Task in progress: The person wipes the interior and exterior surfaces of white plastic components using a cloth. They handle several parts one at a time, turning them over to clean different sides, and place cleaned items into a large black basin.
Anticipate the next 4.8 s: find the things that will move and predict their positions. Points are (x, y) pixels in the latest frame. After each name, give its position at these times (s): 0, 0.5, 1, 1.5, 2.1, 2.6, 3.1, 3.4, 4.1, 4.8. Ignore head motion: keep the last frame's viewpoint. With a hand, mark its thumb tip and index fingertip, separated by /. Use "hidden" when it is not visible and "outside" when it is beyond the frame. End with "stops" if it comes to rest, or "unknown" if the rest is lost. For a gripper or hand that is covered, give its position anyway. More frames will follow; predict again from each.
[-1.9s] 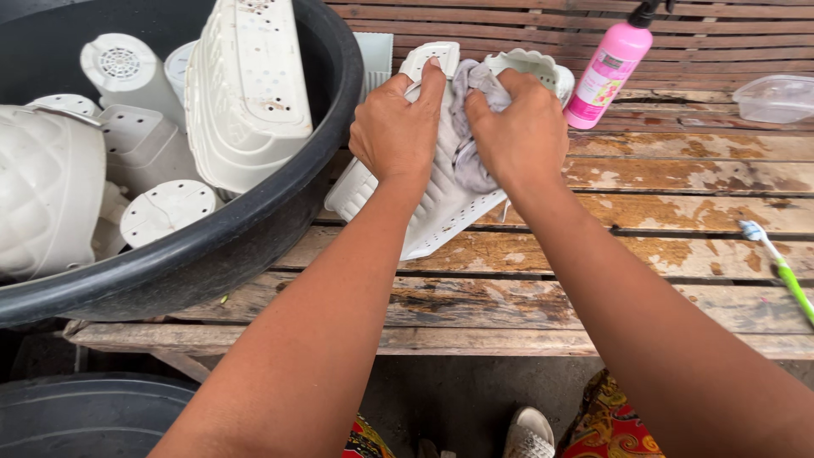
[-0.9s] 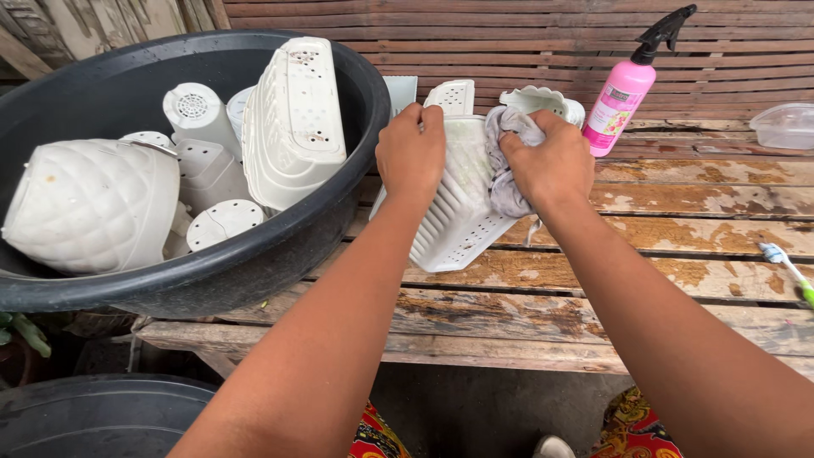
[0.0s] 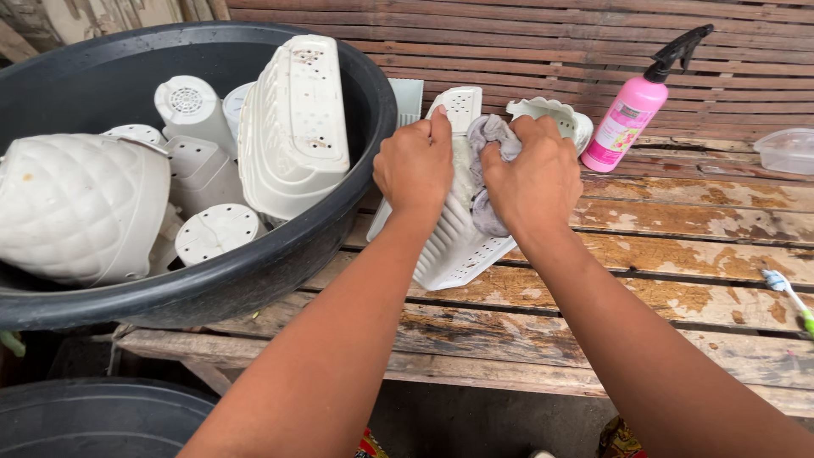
white ribbed plastic planter: (453, 219) (457, 221) (455, 223) (472, 207) (478, 216) (476, 221) (474, 217) (476, 220) (469, 223) (467, 222)
grey cleaning cloth: (488, 172) (486, 160) (475, 166) (533, 155) (539, 170) (524, 154) (523, 183) (522, 186) (506, 182) (500, 173)
left hand: (441, 108)/(442, 146) (442, 109)/(440, 142) (435, 108)/(437, 146) (434, 112)/(436, 151) (447, 111)/(437, 138) (492, 107)/(472, 152) (487, 114)/(473, 154) (483, 117)/(470, 156) (473, 122)/(457, 162) (498, 134)/(461, 157)
right hand: (490, 146)/(512, 131) (488, 132)/(510, 118) (469, 148)/(486, 131) (534, 129)/(532, 125) (514, 149)/(520, 138) (528, 123)/(526, 120) (539, 158)/(523, 153) (544, 156)/(526, 154) (512, 141)/(503, 139) (522, 140)/(509, 146)

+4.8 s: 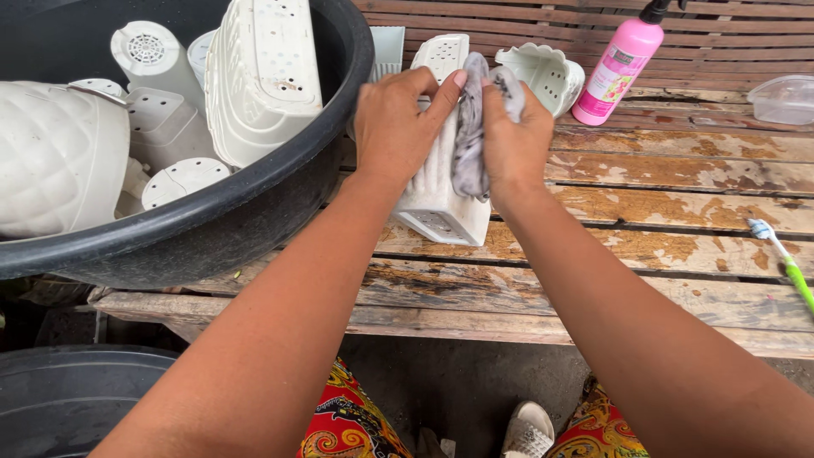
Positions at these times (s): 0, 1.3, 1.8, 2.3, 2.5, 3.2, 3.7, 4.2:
grey cleaning cloth: (474, 125) (499, 129) (470, 150) (471, 162) (471, 168) (478, 177) (478, 171) (464, 154)
left hand: (466, 78)/(433, 107) (456, 90)/(430, 129) (448, 93)/(426, 127) (444, 93)/(419, 133) stops
right hand: (495, 88)/(483, 95) (525, 87)/(514, 84) (477, 111)/(476, 120) (476, 128)/(479, 136) (469, 141)/(472, 141) (478, 155)/(486, 159) (482, 151)/(491, 159) (469, 126)/(473, 133)

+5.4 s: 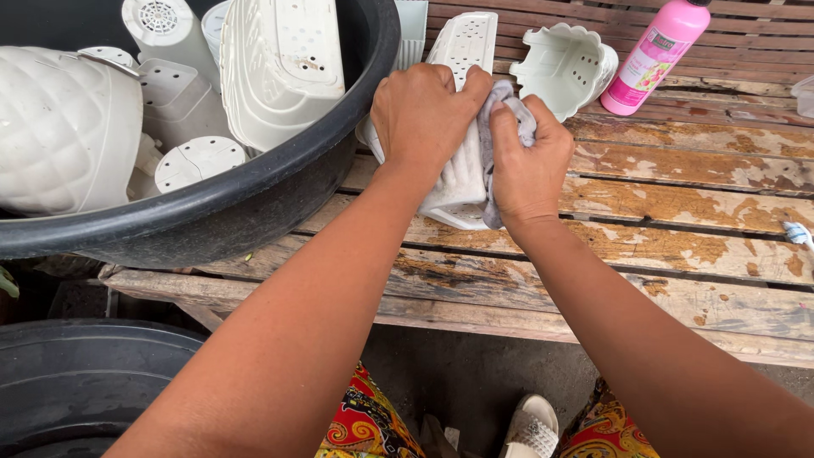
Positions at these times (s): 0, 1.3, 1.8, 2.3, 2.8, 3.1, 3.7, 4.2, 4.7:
white ribbed plastic planter: (458, 165) (474, 164) (474, 180) (475, 210) stops
grey cleaning cloth: (496, 142) (539, 179) (554, 183) (515, 185) (500, 177) stops
left hand: (477, 75)/(446, 121) (444, 66)/(439, 112) (416, 93)/(424, 135) (479, 131)/(455, 149) (475, 141)/(453, 167) stops
right hand: (500, 109)/(506, 132) (528, 133)/(537, 129) (518, 151)/(536, 130) (494, 158)/(500, 137) (495, 146)/(512, 138) (496, 135)/(513, 136) (496, 133)/(513, 138) (494, 140)/(517, 139) (498, 134)/(518, 132)

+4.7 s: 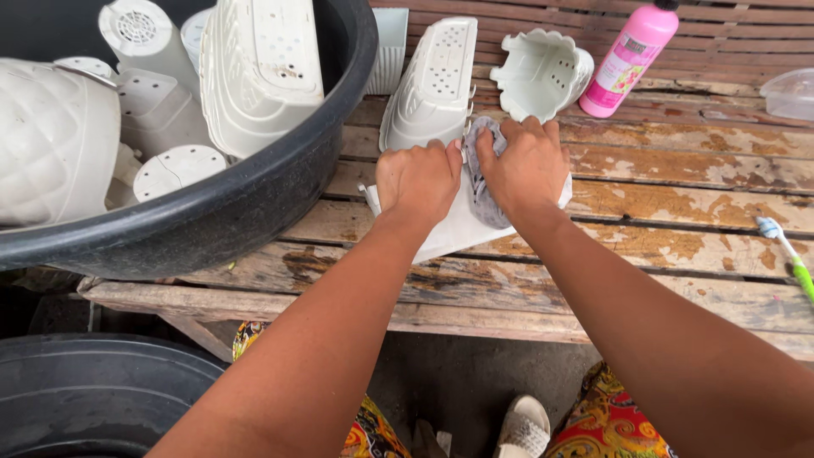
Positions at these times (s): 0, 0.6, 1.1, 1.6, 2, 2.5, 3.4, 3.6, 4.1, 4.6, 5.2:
grey cleaning cloth: (482, 173) (483, 173) (482, 171) (486, 176) (485, 176) (487, 185) (489, 178) (491, 180) (497, 191) (479, 176) (502, 155)
right hand: (483, 135)/(502, 133) (485, 137)/(505, 139) (487, 132)/(502, 132) (477, 175)/(485, 130) (485, 166)/(490, 144) (485, 169)/(495, 154) (480, 158)/(495, 139) (481, 168)/(493, 150) (491, 178)/(504, 165) (472, 145)/(488, 136) (521, 101)/(524, 123)

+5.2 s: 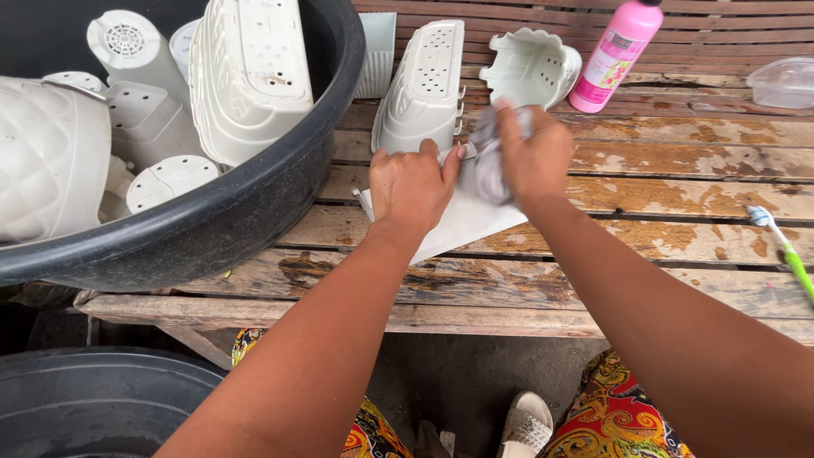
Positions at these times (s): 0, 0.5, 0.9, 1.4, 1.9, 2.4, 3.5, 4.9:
white ribbed plastic planter: (458, 209) (453, 205) (464, 200) (464, 178) (463, 177) (458, 179) (470, 167) (471, 163)
grey cleaning cloth: (491, 155) (515, 194) (539, 195) (541, 148) (532, 153) (487, 120) (526, 142) (506, 119)
left hand: (460, 148)/(432, 171) (468, 161)/(457, 150) (483, 143)/(468, 152) (437, 111)/(439, 129) (481, 90)/(455, 145) (437, 57)/(437, 112) (451, 85)/(443, 130) (474, 53)/(443, 72)
right hand: (507, 102)/(511, 123) (536, 138)/(544, 156) (557, 142)/(549, 158) (548, 88)/(546, 104) (529, 92)/(531, 104) (486, 63)/(513, 63) (524, 74)/(532, 69) (500, 60)/(495, 56)

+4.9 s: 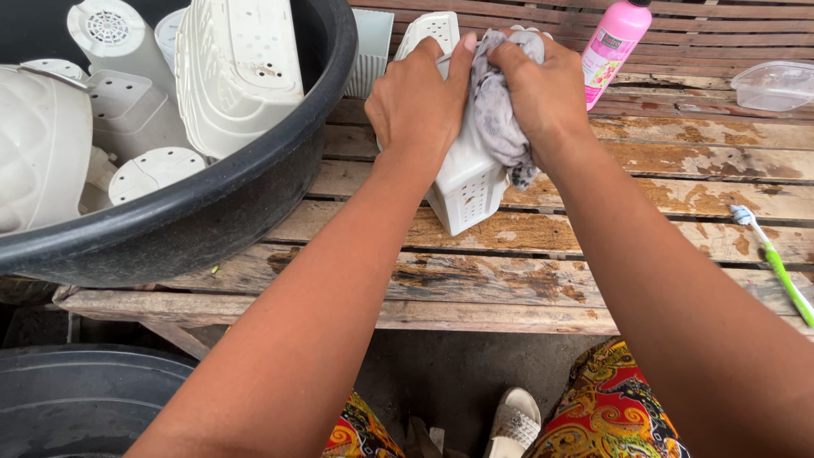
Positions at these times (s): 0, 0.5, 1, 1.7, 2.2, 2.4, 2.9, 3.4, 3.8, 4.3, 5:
white ribbed plastic planter: (464, 153) (453, 143) (453, 137) (432, 182) (450, 164) (451, 161) (452, 162) (453, 160) (453, 159) (448, 163) (458, 159)
grey cleaning cloth: (499, 108) (503, 134) (510, 139) (468, 156) (487, 148) (489, 154) (481, 139) (491, 144) (489, 143) (474, 136) (501, 142)
left hand: (468, 41)/(437, 61) (451, 50)/(424, 74) (438, 63)/(416, 98) (444, 75)/(429, 96) (456, 71)/(425, 116) (462, 69)/(429, 105) (460, 71)/(428, 115) (458, 75)/(428, 127) (461, 71)/(433, 110) (458, 73)/(432, 123) (455, 73)/(431, 127)
right hand: (493, 49)/(489, 45) (510, 70)/(488, 83) (517, 82)/(506, 85) (471, 108)/(476, 96) (499, 103)/(518, 96) (501, 106)/(518, 106) (484, 92)/(504, 92) (501, 100)/(525, 101) (493, 90)/(510, 108) (476, 89)/(503, 93) (507, 103)/(533, 101)

